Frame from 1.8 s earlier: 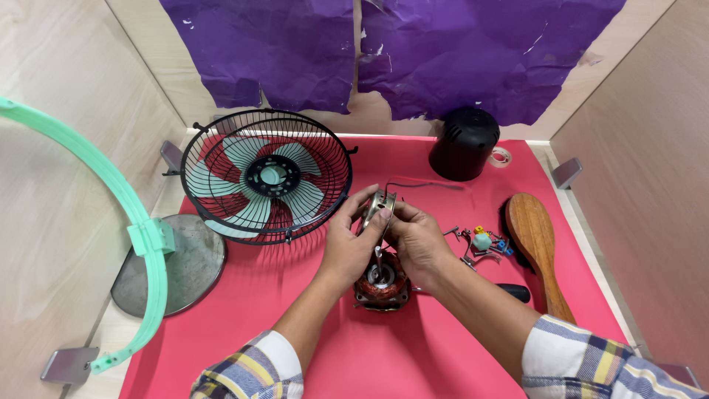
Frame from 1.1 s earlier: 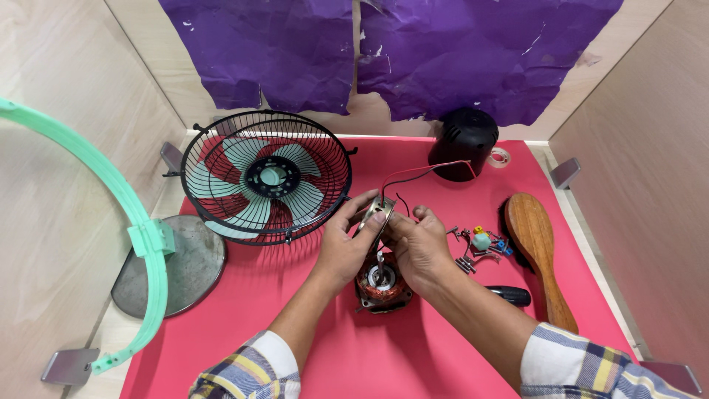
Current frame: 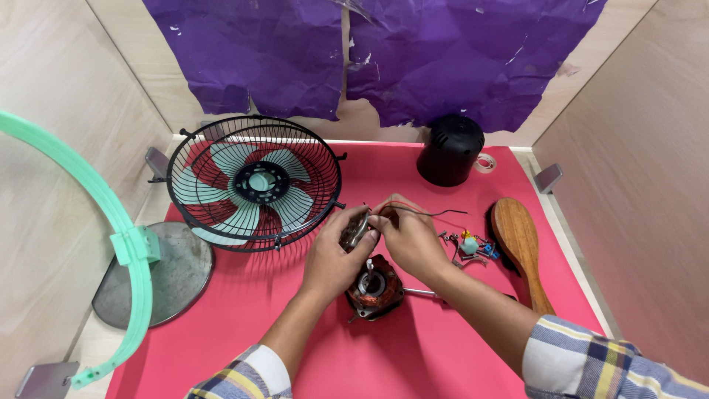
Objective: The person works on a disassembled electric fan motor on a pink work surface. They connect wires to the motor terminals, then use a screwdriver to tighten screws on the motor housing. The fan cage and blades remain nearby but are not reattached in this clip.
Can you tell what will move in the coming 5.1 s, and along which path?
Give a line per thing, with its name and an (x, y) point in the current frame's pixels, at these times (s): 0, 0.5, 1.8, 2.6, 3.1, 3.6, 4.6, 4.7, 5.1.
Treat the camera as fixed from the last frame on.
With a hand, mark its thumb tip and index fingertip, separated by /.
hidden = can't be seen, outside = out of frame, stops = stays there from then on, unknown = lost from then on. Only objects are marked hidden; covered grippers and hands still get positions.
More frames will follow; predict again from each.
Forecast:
perforated metal motor end cover: (356, 232) (349, 244) (352, 248) (346, 248) (343, 250) (355, 247) (350, 246) (352, 245) (360, 251)
left hand: (373, 235)/(364, 209) (359, 240)/(354, 219) (343, 241)/(358, 234) (338, 234)/(356, 220) (337, 234)/(357, 221) (352, 239)/(360, 225) (374, 263)/(344, 226) (377, 258)/(344, 227) (385, 225)/(345, 253)
right hand: (374, 217)/(378, 220) (371, 225)/(374, 212) (384, 219)/(375, 215) (364, 253)/(363, 244) (358, 257)/(358, 250) (374, 239)/(387, 227) (379, 198)/(375, 210) (381, 195)/(375, 208) (385, 224)/(372, 210)

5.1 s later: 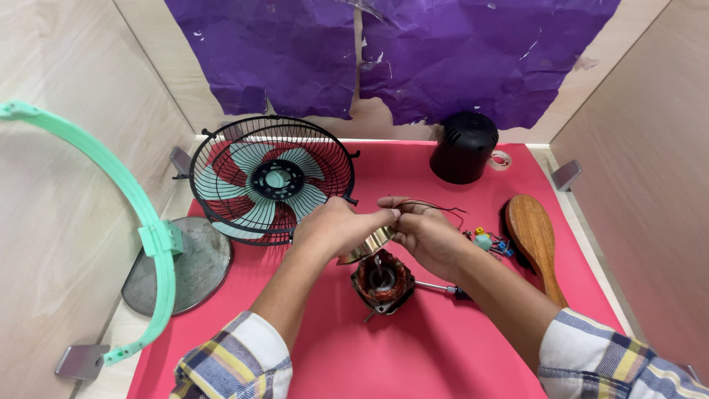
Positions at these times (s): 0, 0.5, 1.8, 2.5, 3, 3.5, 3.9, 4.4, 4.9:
perforated metal motor end cover: (369, 244) (379, 243) (382, 269) (382, 274) (391, 271) (384, 256) (381, 246) stops
motor body with copper windings and wires: (383, 284) (383, 284) (380, 294) (379, 297) (379, 287) (372, 277) (370, 274) stops
left hand: (394, 217)/(354, 246) (341, 216)/(343, 206) (366, 299)/(362, 251) (385, 242)/(384, 247) (382, 238)/(380, 243) (376, 221)/(372, 231) (369, 212)/(368, 217) (367, 214)/(364, 217) (359, 200)/(358, 219)
right hand: (394, 218)/(381, 204) (386, 266)/(388, 216) (391, 305)/(403, 227) (400, 305)/(388, 241) (403, 287)/(393, 229) (376, 289)/(390, 226) (383, 278)/(383, 210) (376, 284)/(374, 213) (370, 287)/(379, 216)

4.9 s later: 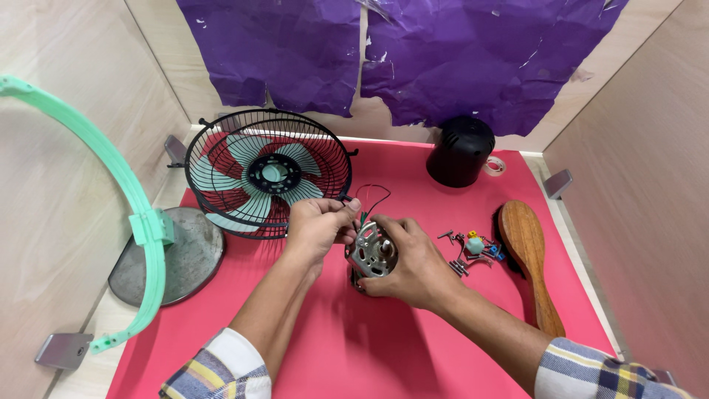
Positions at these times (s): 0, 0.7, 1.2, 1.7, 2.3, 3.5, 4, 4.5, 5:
left hand: (357, 199)/(355, 218) (333, 212)/(347, 217) (359, 226)/(357, 230) (356, 217)/(356, 220) (347, 215)/(350, 220) (353, 211)/(349, 220) (358, 229)/(357, 232) (350, 219)/(350, 227) (354, 251)/(352, 235)

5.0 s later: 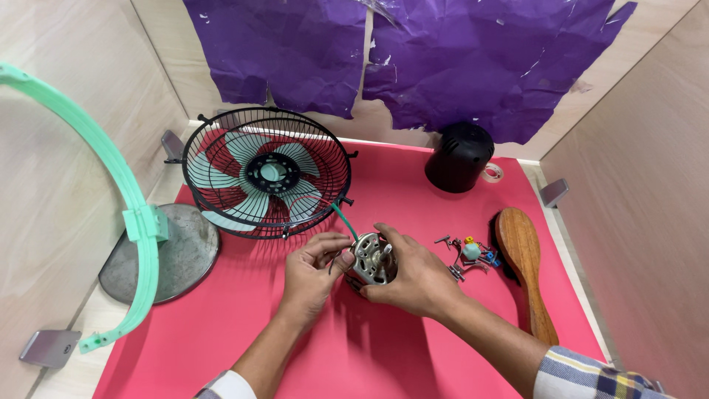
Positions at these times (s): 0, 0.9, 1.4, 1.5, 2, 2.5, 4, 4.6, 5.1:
left hand: (352, 256)/(351, 239) (347, 220)/(348, 226) (349, 232)/(347, 233) (352, 229)/(348, 232) (345, 260)/(363, 246) (351, 258)/(357, 235) (356, 245)/(363, 245) (352, 234)/(354, 247) (354, 259)/(353, 252)
right hand: (367, 296)/(380, 219) (366, 296)/(380, 224) (365, 296)/(379, 222) (368, 296)/(378, 222) (372, 295)/(376, 221) (372, 297)/(374, 227) (378, 305)/(369, 225) (376, 304)/(376, 228) (372, 303)/(374, 229)

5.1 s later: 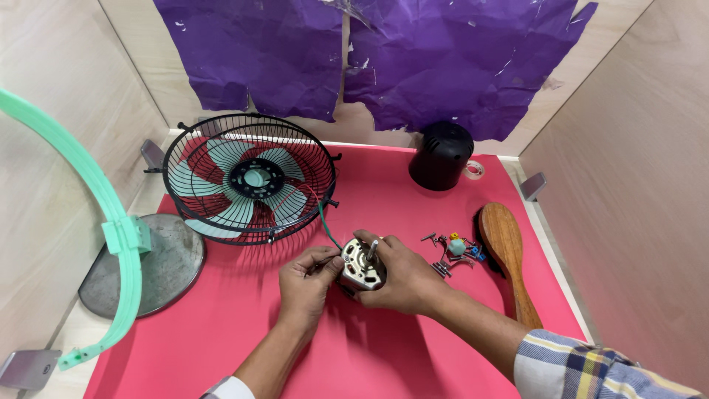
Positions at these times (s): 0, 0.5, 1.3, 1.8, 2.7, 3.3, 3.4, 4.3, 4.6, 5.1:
left hand: (340, 260)/(339, 253) (325, 239)/(324, 242) (325, 249)/(331, 251) (330, 263)/(340, 266) (346, 289)/(347, 266) (319, 263)/(328, 251) (330, 276)/(333, 255) (330, 245)/(329, 252) (334, 243)/(331, 248) (335, 248)/(337, 253)
right hand: (360, 302)/(359, 229) (359, 304)/(361, 232) (358, 302)/(359, 227) (357, 303)/(362, 226) (359, 313)/(366, 219) (366, 301)/(381, 233) (364, 300)/(380, 232) (366, 297)/(376, 238) (357, 307)/(382, 241) (360, 302)/(373, 244)

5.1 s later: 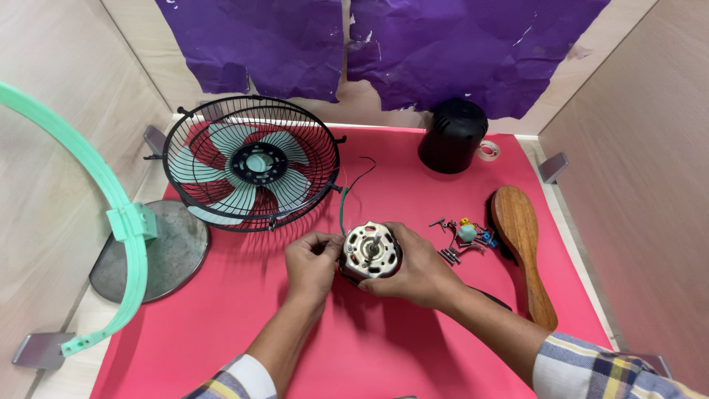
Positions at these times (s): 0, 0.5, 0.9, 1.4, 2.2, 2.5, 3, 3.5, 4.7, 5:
perforated metal motor end cover: (371, 250) (372, 249) (371, 250) (373, 248) (372, 251) (373, 249) (373, 248) (374, 249) (385, 255) (388, 260)
motor body with copper windings and wires: (360, 275) (360, 274) (360, 275) (361, 272) (359, 275) (361, 274) (360, 272) (361, 274) (380, 279) (383, 282)
small metal screw: hidden hidden hidden hidden hidden hidden hidden hidden (448, 243) (408, 231)
left hand: (341, 234)/(344, 238) (340, 231)/(343, 234) (339, 237)/(343, 238) (340, 232)/(341, 237) (346, 227)/(353, 235) (343, 220)/(343, 235) (350, 224)/(354, 234) (354, 226)/(353, 256) (374, 228)/(373, 233) (400, 240)/(393, 214)
right hand: (366, 289)/(379, 230) (366, 286)/(385, 229) (368, 288)/(383, 234) (364, 285)/(388, 232) (368, 291)/(385, 239) (368, 288)/(386, 229) (366, 288)/(383, 231) (362, 292)/(381, 231) (459, 254)/(460, 249) (423, 241)/(419, 235)

